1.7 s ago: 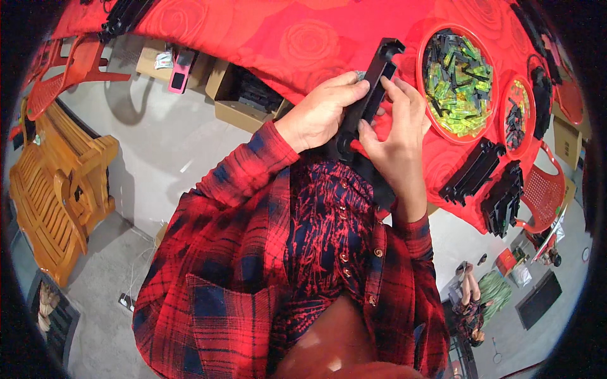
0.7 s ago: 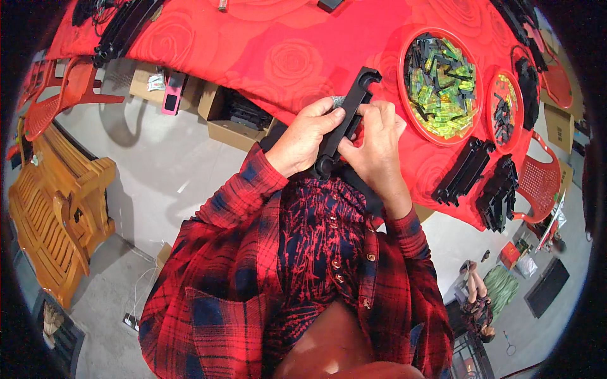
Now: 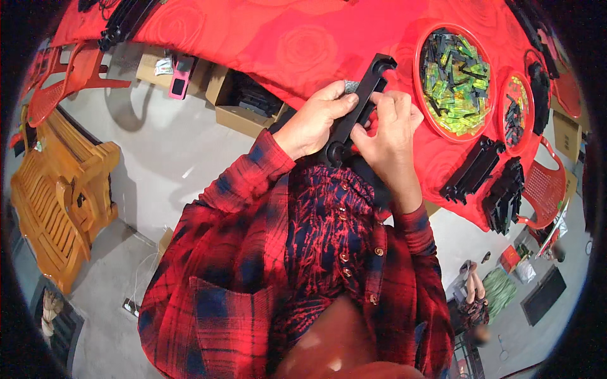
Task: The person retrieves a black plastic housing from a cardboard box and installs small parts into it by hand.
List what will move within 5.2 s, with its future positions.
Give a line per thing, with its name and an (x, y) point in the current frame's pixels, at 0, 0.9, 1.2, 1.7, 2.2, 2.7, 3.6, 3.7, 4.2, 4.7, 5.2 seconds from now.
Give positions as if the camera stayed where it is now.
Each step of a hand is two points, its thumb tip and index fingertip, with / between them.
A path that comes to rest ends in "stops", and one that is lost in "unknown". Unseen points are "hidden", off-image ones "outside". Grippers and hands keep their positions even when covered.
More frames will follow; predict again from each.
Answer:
long black plastic housing: (358, 109) (356, 105) (351, 104) (358, 96) (356, 104) (358, 98) (233, 111) (228, 118) (243, 116) (253, 133) (256, 133)
left hand: (354, 95)/(367, 93) (350, 91)/(364, 87) (347, 93)/(361, 88) (350, 90)/(362, 100) (348, 93)/(355, 104) (347, 93)/(355, 101) (218, 107)/(236, 110) (210, 116)/(232, 117) (238, 123)/(247, 113) (241, 130)/(252, 126) (246, 130)/(252, 125)
right hand: (359, 125)/(373, 99) (356, 122)/(370, 90) (352, 122)/(361, 95) (353, 119)/(366, 87) (352, 118)/(365, 96) (349, 117)/(363, 90) (361, 94)/(361, 80) (332, 98)/(328, 81) (255, 135)/(250, 115) (259, 141)/(259, 125) (260, 146)/(260, 126)

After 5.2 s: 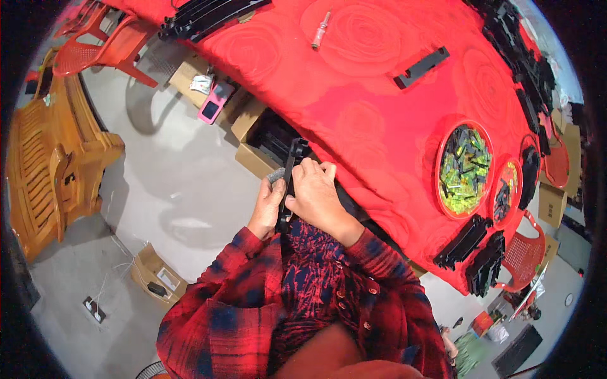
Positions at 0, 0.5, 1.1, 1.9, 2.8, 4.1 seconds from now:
long black plastic housing: (289, 184) (275, 171) (279, 143) hidden hidden hidden
long black plastic housing: (422, 67) (422, 67) (422, 67) (422, 67) (436, 78) (415, 167)
left hand: (280, 178)/(284, 174) (264, 160)/(281, 172) (282, 144)/(272, 150) (261, 148)/(256, 148) (421, 90)/(417, 60) (412, 151)/(414, 155)
right hand: (293, 196)/(298, 178) (307, 180)/(304, 153) (389, 170)/(385, 157) (374, 174)/(374, 158) (368, 170)/(370, 157) (427, 182)/(442, 166)

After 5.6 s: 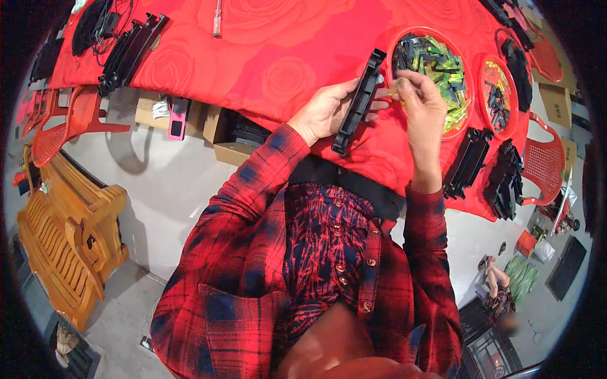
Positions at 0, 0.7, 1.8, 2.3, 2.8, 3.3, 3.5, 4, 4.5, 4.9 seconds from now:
long black plastic housing: (360, 101) (359, 103) (356, 101) (353, 97) (353, 97) (354, 100) (349, 105) (346, 106) (348, 106) (350, 111)
small translucent yellow-green part: (396, 93) hidden hidden (352, 98) (350, 98) (348, 99) (348, 99) (347, 101) (347, 103) hidden
left hand: (355, 78)/(379, 82) (354, 78)/(372, 85) (354, 78)/(374, 82) (349, 74)/(375, 75) (350, 72)/(377, 74) (348, 74)/(375, 77) (342, 68)/(375, 74) (336, 72)/(364, 81) (335, 69)/(363, 78) (340, 72)/(365, 78)
right hand: (404, 81)/(401, 73) (364, 88)/(369, 88) (360, 105)/(363, 90) (361, 95)/(381, 84) (353, 95)/(364, 89) (356, 96)/(362, 93) (350, 105)/(353, 97) (346, 108)/(351, 100) (352, 108)/(347, 96) (352, 107)/(348, 100)

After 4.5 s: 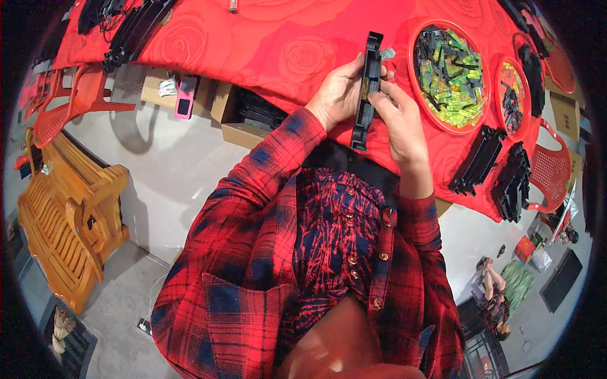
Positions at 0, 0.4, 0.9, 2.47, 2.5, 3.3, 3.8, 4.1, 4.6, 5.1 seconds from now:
small flat black strip: hidden hidden hidden (443, 84) (443, 85) (430, 90) (404, 89) (395, 100) (398, 93) (397, 96)
left hand: (355, 53)/(383, 64) (360, 56)/(385, 64) (365, 62)/(384, 64) (369, 61)/(395, 71) (369, 61)/(394, 72) (371, 64)/(395, 72) (382, 93)/(391, 77) (389, 97)/(393, 77) (385, 92)/(389, 75) (384, 83)/(393, 82)
right hand: (371, 92)/(366, 81) (371, 92)/(366, 85) (369, 93)/(367, 82) (451, 77)/(449, 81) (450, 77)/(447, 81) (439, 84)/(427, 84) (409, 97)/(404, 82) (401, 109)/(397, 86) (428, 90)/(414, 82) (397, 106)/(395, 91)

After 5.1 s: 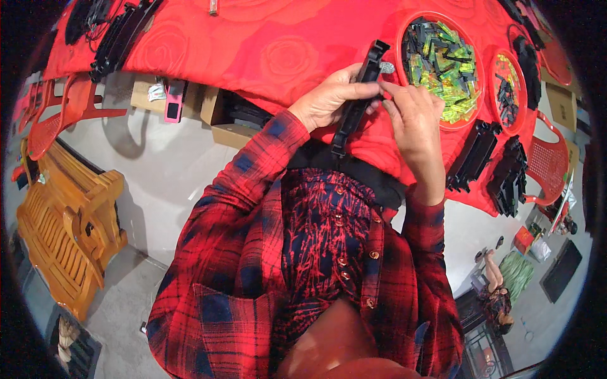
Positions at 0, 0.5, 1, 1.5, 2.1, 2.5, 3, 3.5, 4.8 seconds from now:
long black plastic housing: (359, 99) (359, 96) (358, 94) (359, 96) (359, 100) (365, 107) (362, 114) (358, 115) (357, 121)
small flat black strip: (385, 93) (382, 90) (367, 89) (363, 93) hidden hidden hidden hidden hidden
left hand: (371, 80)/(381, 78) (354, 58)/(381, 70) (357, 60)/(380, 70) (360, 61)/(382, 71) (362, 66)/(380, 77) (369, 86)/(383, 98) (368, 112)/(376, 104) (363, 111)/(368, 107) (364, 114)/(365, 120)
right hand: (386, 104)/(383, 88) (395, 82)/(393, 77) (371, 80)/(373, 77) (364, 83)/(367, 81) (369, 85)/(371, 87) (377, 90)/(381, 91) (374, 99)/(377, 100) (370, 101)/(371, 101) (382, 100)/(407, 83)

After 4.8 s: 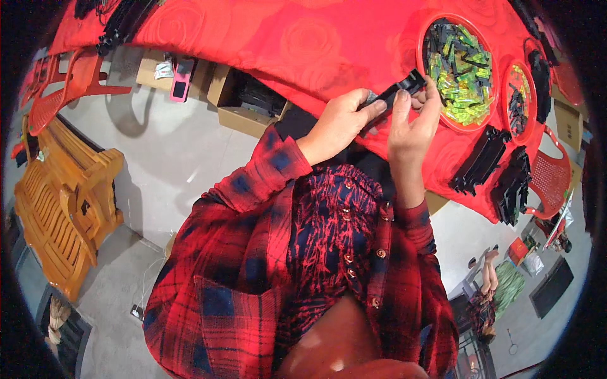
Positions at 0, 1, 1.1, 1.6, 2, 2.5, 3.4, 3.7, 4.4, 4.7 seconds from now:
long black plastic housing: (373, 112) (377, 117) (376, 116) (372, 113) (378, 99) (377, 64) (385, 90) (383, 96) (384, 110) (385, 114)
small flat black strip: hidden (382, 114) (381, 112) (376, 105) (372, 99) (373, 57) hidden hidden hidden hidden
left hand: (380, 106)/(380, 112) (377, 124)/(385, 122) (377, 119)/(380, 121) (377, 110)/(374, 118) (369, 72)/(372, 58) (370, 62)/(375, 62) (383, 90)/(386, 82) (385, 96)/(385, 89) (392, 105)/(387, 94) (391, 113)/(391, 111)
right hand: (400, 94)/(425, 80) (410, 96)/(429, 84) (410, 97)/(429, 85) (407, 105)/(432, 95) (426, 106)/(431, 96) (402, 110)/(422, 105) (436, 74)/(440, 51) (441, 62)/(424, 47) (431, 87)/(427, 68) (448, 79)/(430, 64)

